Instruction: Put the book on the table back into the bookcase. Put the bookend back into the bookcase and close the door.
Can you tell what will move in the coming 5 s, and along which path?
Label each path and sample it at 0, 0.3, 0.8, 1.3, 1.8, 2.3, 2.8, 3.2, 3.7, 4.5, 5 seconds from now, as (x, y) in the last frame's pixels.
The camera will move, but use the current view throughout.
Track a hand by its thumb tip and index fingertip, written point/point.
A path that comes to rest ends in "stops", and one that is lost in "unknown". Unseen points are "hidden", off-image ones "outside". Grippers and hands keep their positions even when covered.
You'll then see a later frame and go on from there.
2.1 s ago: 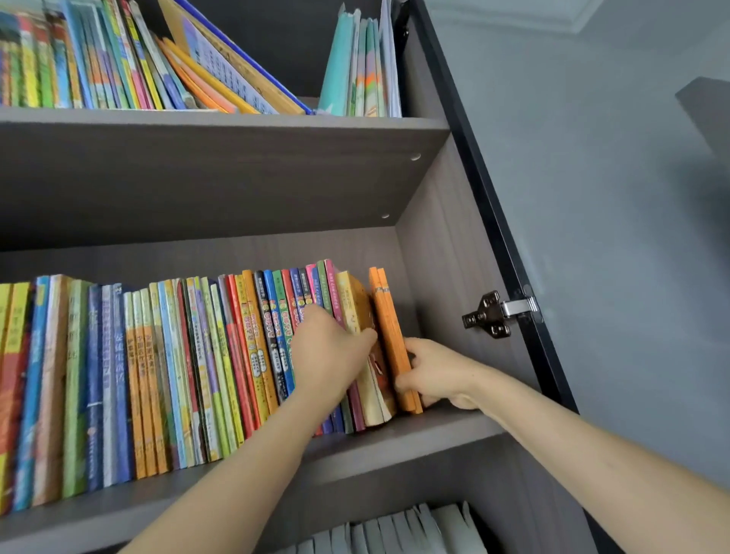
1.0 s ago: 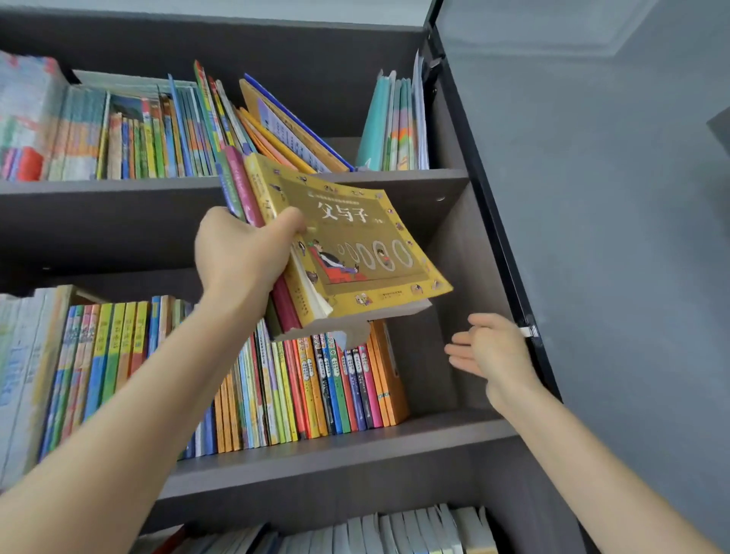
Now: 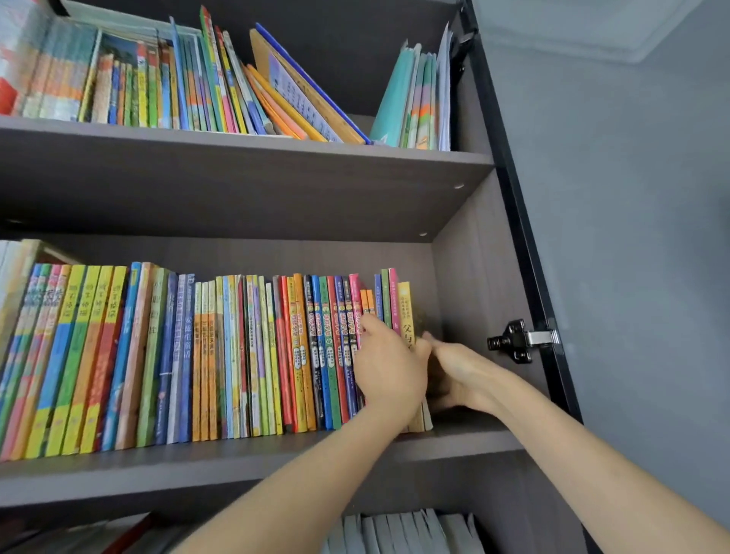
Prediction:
bunch of four books with yellow cover: (401, 343) (420, 348) (413, 352) (397, 354) stops
left hand: (419, 329)/(379, 318) (427, 353)/(410, 335) (419, 361)/(402, 343) (323, 359)/(318, 351) unknown
right hand: (415, 336)/(408, 351) (409, 310)/(395, 339) (407, 315)/(391, 335) (391, 318)/(380, 333) unknown

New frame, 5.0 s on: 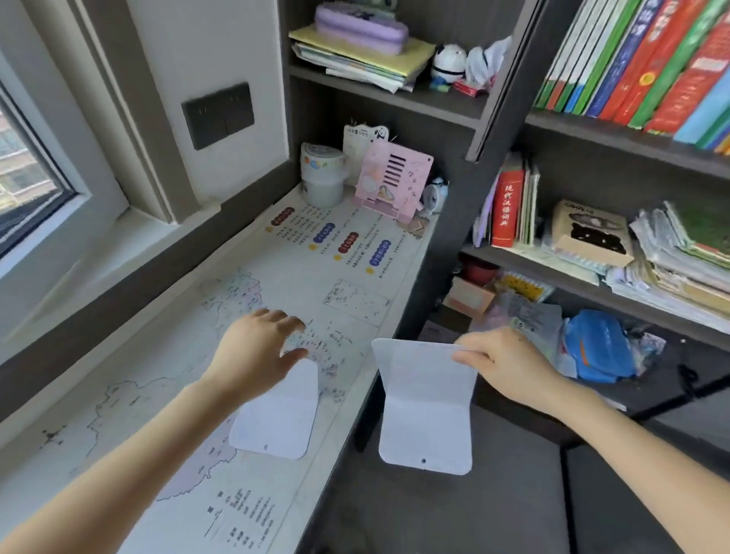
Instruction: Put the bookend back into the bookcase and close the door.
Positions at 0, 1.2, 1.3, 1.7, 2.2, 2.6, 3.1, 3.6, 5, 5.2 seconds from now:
white L-shaped metal bookend: (425, 402) outside outside outside outside outside outside outside outside outside
left hand: (312, 343)/(307, 314) outside outside outside outside outside outside outside outside outside
right hand: (454, 351)/(471, 366) outside outside outside outside outside outside outside outside outside

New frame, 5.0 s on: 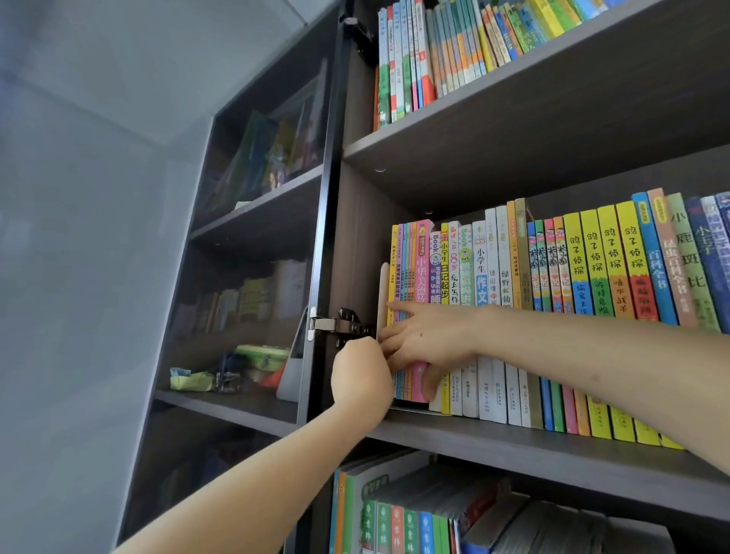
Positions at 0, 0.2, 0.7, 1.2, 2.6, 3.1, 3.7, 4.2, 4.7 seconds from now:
left hand: (366, 359)/(370, 358) (367, 360)/(369, 357) (391, 371)/(389, 367) (466, 346)/(397, 340) outside outside (729, 336)/outside (565, 412)/(518, 410) unknown
right hand: (414, 392)/(374, 371) (414, 392)/(373, 368) (413, 368)/(385, 359) (577, 392)/(540, 305) unknown

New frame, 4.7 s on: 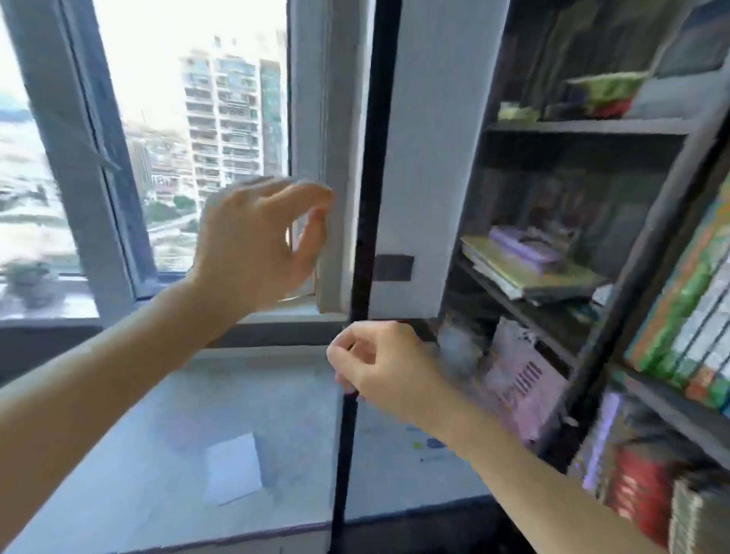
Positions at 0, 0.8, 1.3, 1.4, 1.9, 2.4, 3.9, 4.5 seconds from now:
white L-shaped metal bookend: (233, 468) (224, 451) outside outside hidden hidden hidden hidden
left hand: (320, 203)/(333, 199) (242, 400)/(246, 394) (251, 487)/(202, 505) outside unknown
right hand: (327, 351)/(329, 365) (248, 422)/(244, 432) (261, 541)/outside outside unknown

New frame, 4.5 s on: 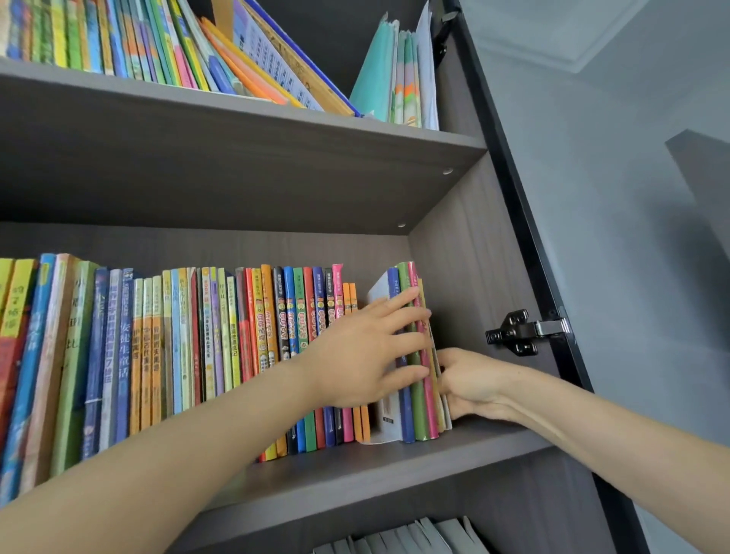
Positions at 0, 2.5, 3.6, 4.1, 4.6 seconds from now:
bunch of four books with yellow cover: (413, 352) (373, 353) (382, 358) stops
left hand: (428, 362)/(434, 339) (389, 330)/(354, 284) unknown
right hand: (406, 379)/(393, 383) (372, 335)/(349, 362) unknown

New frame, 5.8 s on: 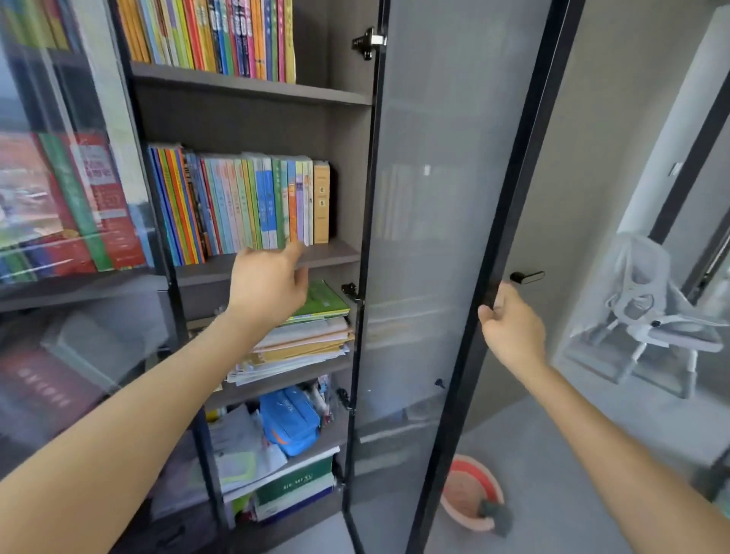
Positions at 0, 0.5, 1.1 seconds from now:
left black-framed glass bookcase door: (86, 297) (30, 295) (65, 276)
right black-framed glass bookcase door: (439, 268) (324, 273) (285, 257)
left hand: (299, 266)/(296, 256) (106, 288)/(103, 277) outside
right hand: (487, 310)/(493, 311) (243, 278)/(253, 293) (176, 258)/(173, 261)

